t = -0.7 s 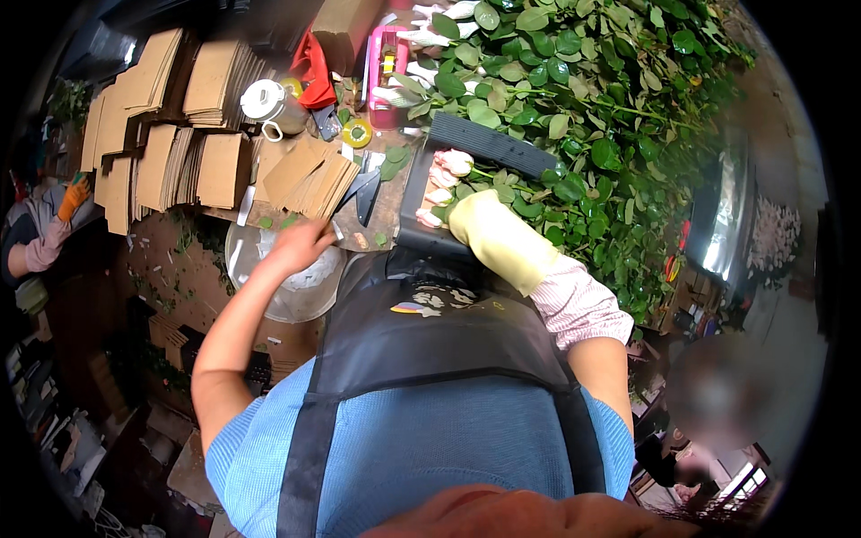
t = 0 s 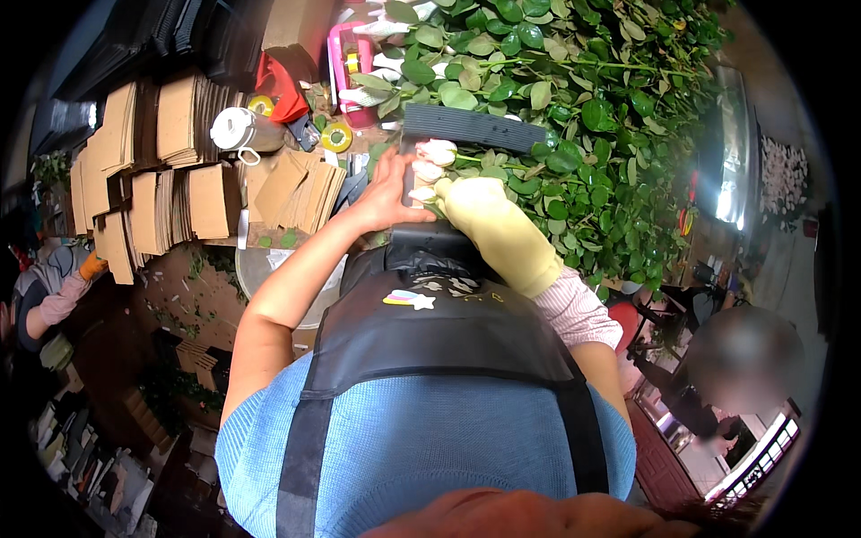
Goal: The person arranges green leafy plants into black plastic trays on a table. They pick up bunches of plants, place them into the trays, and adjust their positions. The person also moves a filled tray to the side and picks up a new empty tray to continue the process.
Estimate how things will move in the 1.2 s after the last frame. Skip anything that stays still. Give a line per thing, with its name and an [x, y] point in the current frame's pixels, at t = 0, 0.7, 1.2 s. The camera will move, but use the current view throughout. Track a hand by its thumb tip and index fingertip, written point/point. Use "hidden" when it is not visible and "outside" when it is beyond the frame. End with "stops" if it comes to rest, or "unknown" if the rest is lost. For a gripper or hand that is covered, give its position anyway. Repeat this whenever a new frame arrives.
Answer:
left hand: [429, 221]/[408, 153] [433, 193]/[428, 165] [432, 187]/[425, 163]
right hand: [454, 205]/[449, 193] [445, 185]/[453, 178] [456, 176]/[459, 171]

